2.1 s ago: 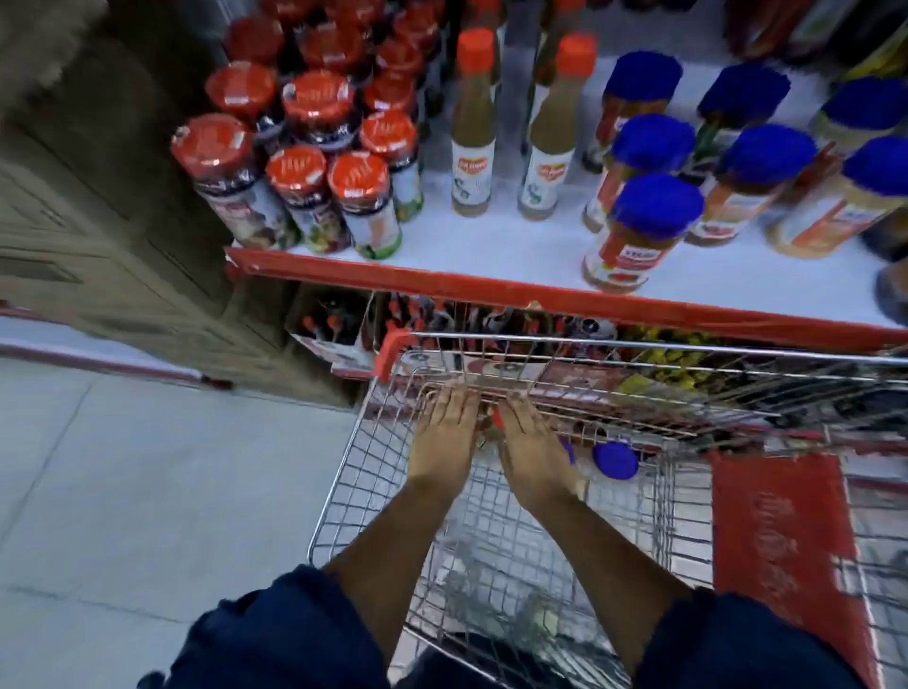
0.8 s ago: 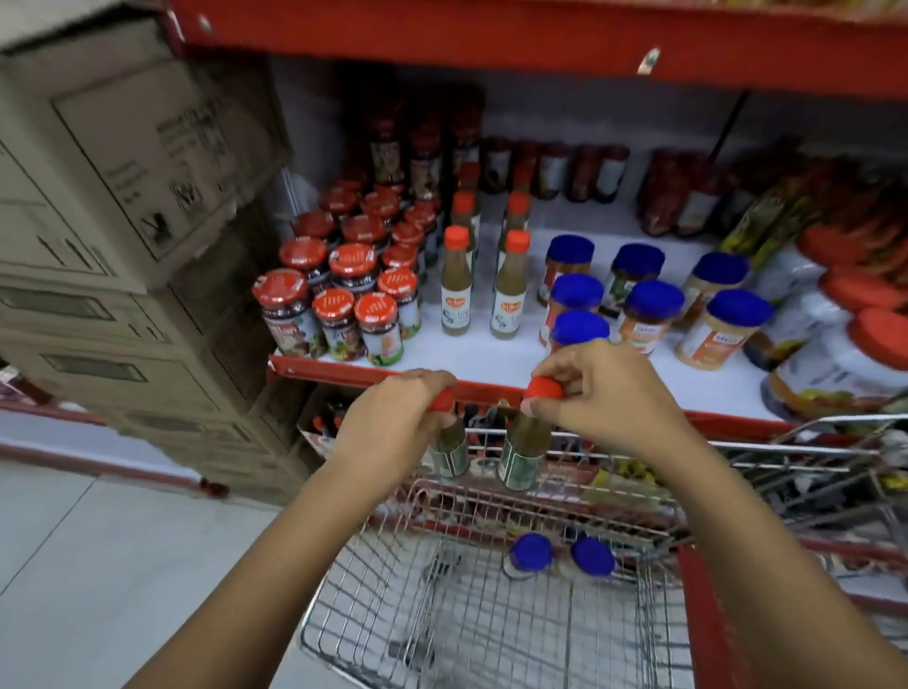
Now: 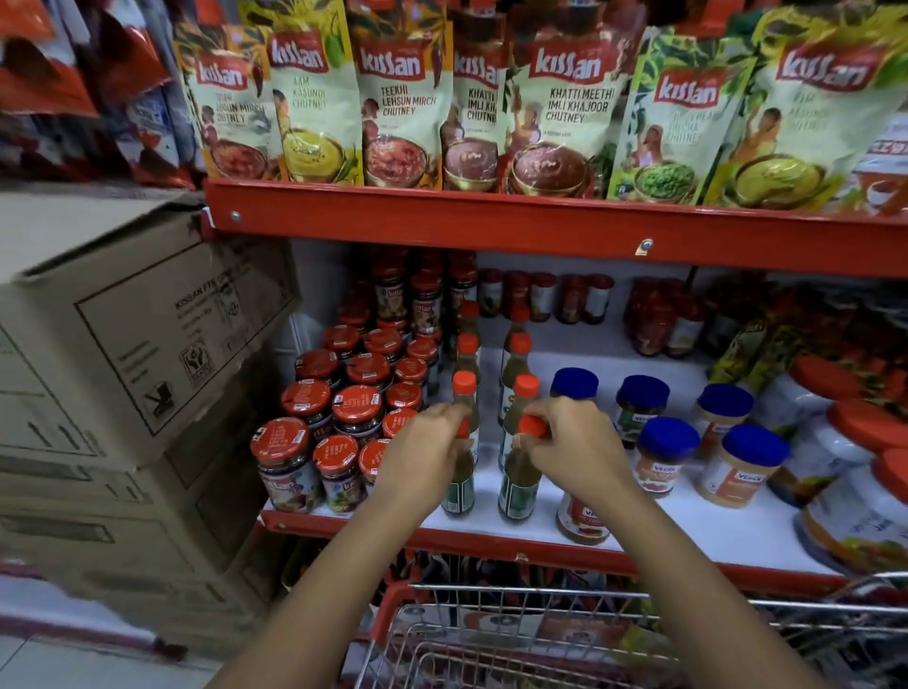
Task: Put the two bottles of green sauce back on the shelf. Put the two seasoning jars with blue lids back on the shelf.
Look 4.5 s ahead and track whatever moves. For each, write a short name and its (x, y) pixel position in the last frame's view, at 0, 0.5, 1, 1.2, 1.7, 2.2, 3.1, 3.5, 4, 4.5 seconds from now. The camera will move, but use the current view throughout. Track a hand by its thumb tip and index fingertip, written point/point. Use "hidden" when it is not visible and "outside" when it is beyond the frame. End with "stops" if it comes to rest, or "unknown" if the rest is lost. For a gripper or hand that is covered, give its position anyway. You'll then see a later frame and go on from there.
blue-lidded jar with green label: outside outside outside outside outside outside (758, 540) (715, 518) (699, 502) (699, 502)
blue-lidded jar with orange label: outside outside outside outside outside outside (880, 552) (796, 523) (776, 518) (776, 518)
left hand: (457, 436)/(471, 404) (474, 447)/(468, 396) (553, 645)/(540, 577) outside/(566, 661) outside outside (760, 542)/(777, 471) (713, 512)/(729, 470) (715, 506)/(724, 457) (610, 500)/(593, 444)
right hand: (525, 433)/(535, 442) (518, 452)/(536, 401) (581, 657)/(593, 592) outside/(616, 667) outside outside (903, 554)/(829, 491) (821, 522)/(785, 492) (785, 521)/(760, 464) (648, 520)/(667, 448)

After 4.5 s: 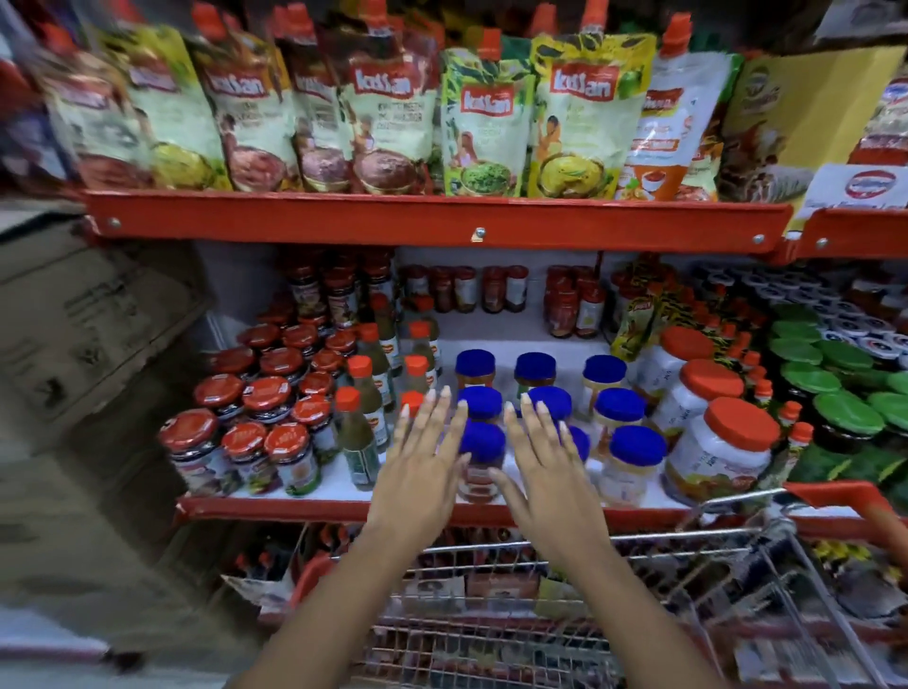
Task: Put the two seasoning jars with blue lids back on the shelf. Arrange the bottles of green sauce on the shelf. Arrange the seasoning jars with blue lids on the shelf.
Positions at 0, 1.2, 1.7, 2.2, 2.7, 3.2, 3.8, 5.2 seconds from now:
green sauce bottle with orange cap: (411, 408) (413, 447) (413, 449) (410, 451) (412, 447) stops
left hand: (463, 452)/(456, 407) (366, 413)/(353, 396) (351, 416)/(359, 395) (353, 413)/(358, 394) (355, 416)/(359, 394) (367, 421)/(368, 378) (553, 432)/(540, 425) (541, 442)/(569, 447)
right hand: (495, 466)/(512, 404) (386, 417)/(400, 396) (406, 412)/(392, 402) (405, 412)/(391, 403) (413, 405)/(402, 396) (413, 419)/(415, 392) (586, 455)/(587, 433) (602, 438)/(572, 435)

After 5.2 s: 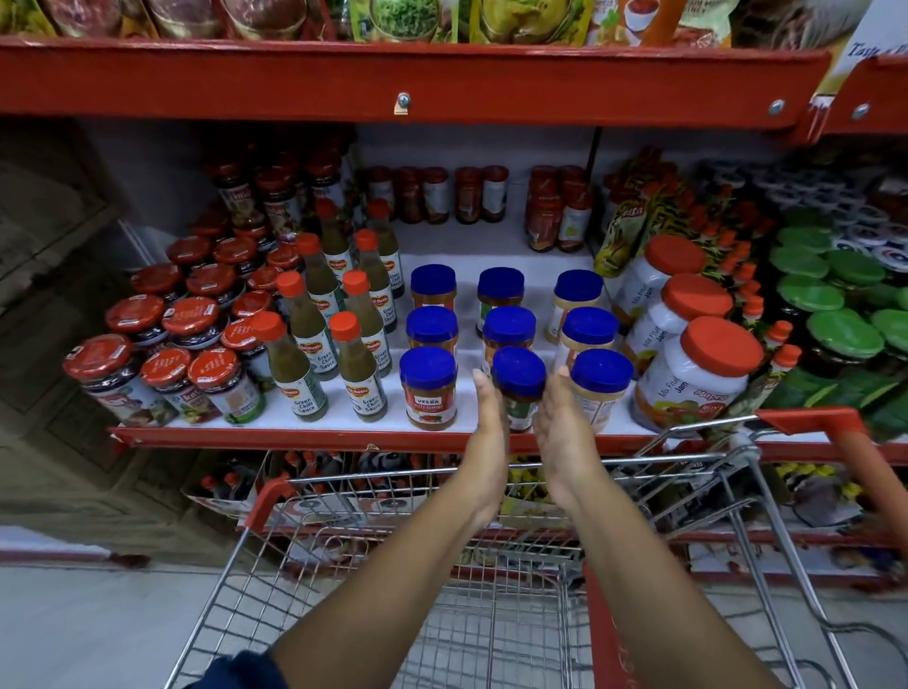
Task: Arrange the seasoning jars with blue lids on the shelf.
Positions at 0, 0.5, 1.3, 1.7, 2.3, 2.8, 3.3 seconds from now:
left hand: (486, 370)/(525, 373) (465, 343)/(513, 349) (564, 359)/(566, 363) (583, 373)/(601, 371) (582, 365)/(609, 368) (575, 343)/(592, 343) (563, 362)/(603, 362)
right hand: (557, 365)/(529, 361) (548, 375)/(527, 367) (660, 379)/(642, 373) (655, 359)/(614, 360) (653, 374)/(606, 367) (665, 387)/(622, 379) (657, 368)/(614, 367)

